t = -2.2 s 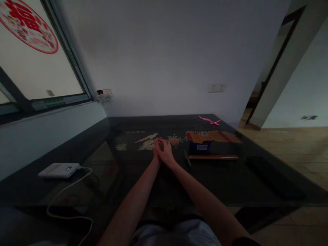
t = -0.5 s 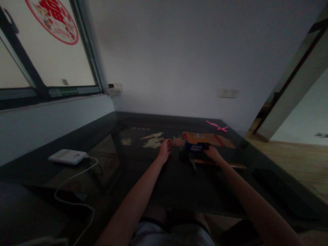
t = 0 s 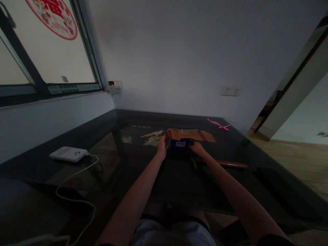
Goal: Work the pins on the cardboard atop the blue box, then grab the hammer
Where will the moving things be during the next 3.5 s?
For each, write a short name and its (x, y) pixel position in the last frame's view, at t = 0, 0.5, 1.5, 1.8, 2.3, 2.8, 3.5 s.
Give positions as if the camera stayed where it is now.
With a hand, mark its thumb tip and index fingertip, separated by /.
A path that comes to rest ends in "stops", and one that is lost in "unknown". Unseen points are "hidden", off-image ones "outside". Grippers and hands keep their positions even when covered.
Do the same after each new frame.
blue box: (180, 144) (176, 146) (174, 152) stops
brown cardboard piece with red stripes: (190, 135) (186, 137) (185, 141) stops
bunch of metal pins: (182, 131) (177, 132) (176, 137) stops
right hand: (187, 142)/(188, 140) (182, 146)/(183, 143) (182, 152)/(182, 148) (183, 154)/(183, 149) (187, 148)/(183, 147) (181, 138)/(180, 137) (181, 135)/(181, 136)

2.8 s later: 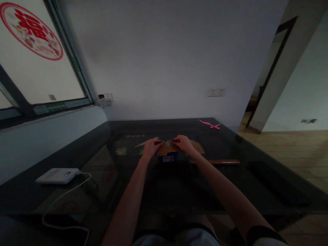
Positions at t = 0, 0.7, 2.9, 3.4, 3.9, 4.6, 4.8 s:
left hand: (162, 143)/(162, 143) (162, 142)/(162, 142) (130, 159)/(130, 158) (130, 156)/(130, 155) (156, 144)/(158, 141) (167, 144)/(166, 144) (167, 144)/(166, 144)
right hand: (174, 143)/(173, 142) (173, 140)/(173, 141) (132, 163)/(132, 159) (135, 165)/(132, 164) (176, 139)/(173, 139) (170, 143)/(170, 143) (170, 143)/(170, 143)

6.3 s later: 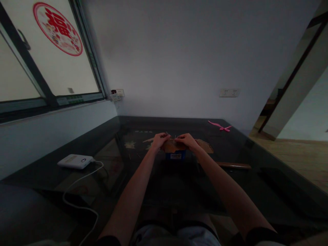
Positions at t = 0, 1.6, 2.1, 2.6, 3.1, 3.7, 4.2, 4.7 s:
blue box: (176, 155) (176, 155) (176, 155) (176, 155) (176, 155) (176, 155) (176, 155) (161, 146)
brown cardboard piece with red stripes: (186, 146) (186, 146) (186, 146) (186, 146) (186, 146) (186, 146) (187, 144) (171, 134)
right hand: (174, 140)/(176, 142) (136, 154)/(137, 151) (136, 156)/(137, 153) (135, 158)/(136, 154) (147, 166)/(144, 167) (247, 172)/(238, 165) (249, 174)/(240, 167) unknown

